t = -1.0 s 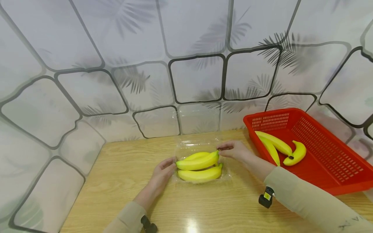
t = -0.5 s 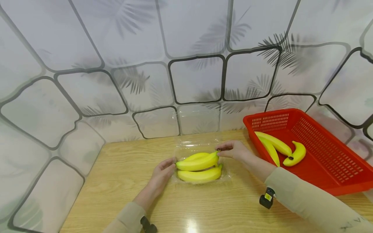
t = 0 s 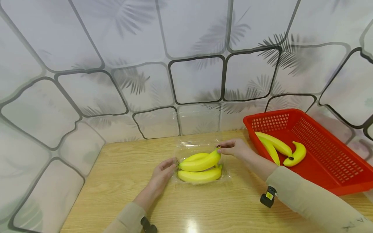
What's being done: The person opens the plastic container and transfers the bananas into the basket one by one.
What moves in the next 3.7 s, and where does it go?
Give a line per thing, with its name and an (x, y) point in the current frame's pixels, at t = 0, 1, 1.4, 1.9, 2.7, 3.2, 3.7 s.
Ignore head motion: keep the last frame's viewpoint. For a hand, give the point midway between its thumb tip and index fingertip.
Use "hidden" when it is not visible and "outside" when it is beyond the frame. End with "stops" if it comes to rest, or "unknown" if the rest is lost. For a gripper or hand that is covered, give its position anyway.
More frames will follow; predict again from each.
yellow banana: (201, 164) (205, 155) (209, 149) (215, 143) (228, 133) (240, 128) (255, 120)
right hand: (217, 148) (222, 138) (226, 134) (233, 128) (250, 118) (261, 113) (278, 108)

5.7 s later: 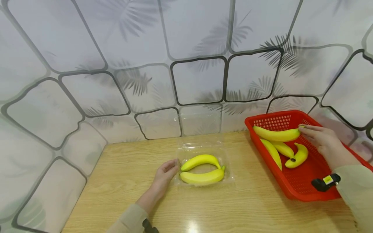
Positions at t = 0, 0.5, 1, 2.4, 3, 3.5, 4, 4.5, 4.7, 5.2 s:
yellow banana: (277, 135) (275, 137) (277, 139) (277, 144) stops

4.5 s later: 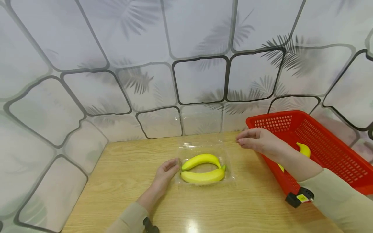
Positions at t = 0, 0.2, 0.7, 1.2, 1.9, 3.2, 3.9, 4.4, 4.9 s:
right hand: (236, 141) (233, 143) (224, 150) (218, 156) (214, 161) (206, 169) (202, 173) (201, 176) (201, 178)

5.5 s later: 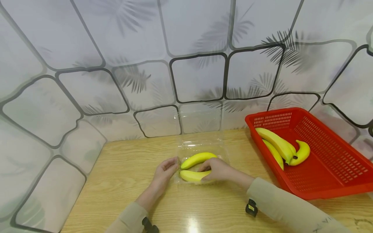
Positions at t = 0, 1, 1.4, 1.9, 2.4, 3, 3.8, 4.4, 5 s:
yellow banana: (200, 176) (199, 172) (198, 171) (198, 169) (199, 166) (200, 162) (202, 152) (210, 141) (224, 133)
right hand: (200, 177) (199, 172) (198, 170) (198, 168) (199, 165) (200, 161) (203, 151) (211, 141) (224, 133)

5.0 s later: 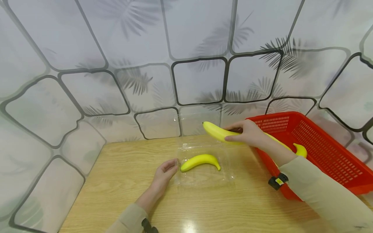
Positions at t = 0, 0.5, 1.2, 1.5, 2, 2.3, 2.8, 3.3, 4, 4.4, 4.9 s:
yellow banana: (224, 135) (238, 129) (255, 128) (262, 127) (268, 129) (273, 130) (279, 135) (280, 138) (279, 138) (280, 139) (282, 140)
right hand: (224, 135) (236, 127) (253, 126) (259, 125) (267, 125) (272, 126) (279, 130) (279, 134) (279, 134) (279, 134) (282, 130)

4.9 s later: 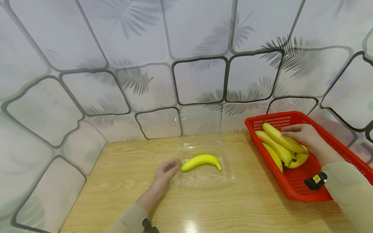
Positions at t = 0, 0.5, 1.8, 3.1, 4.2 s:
yellow banana: (283, 140) (297, 145) stops
right hand: (284, 130) (284, 128) (265, 126) (243, 130) (228, 138)

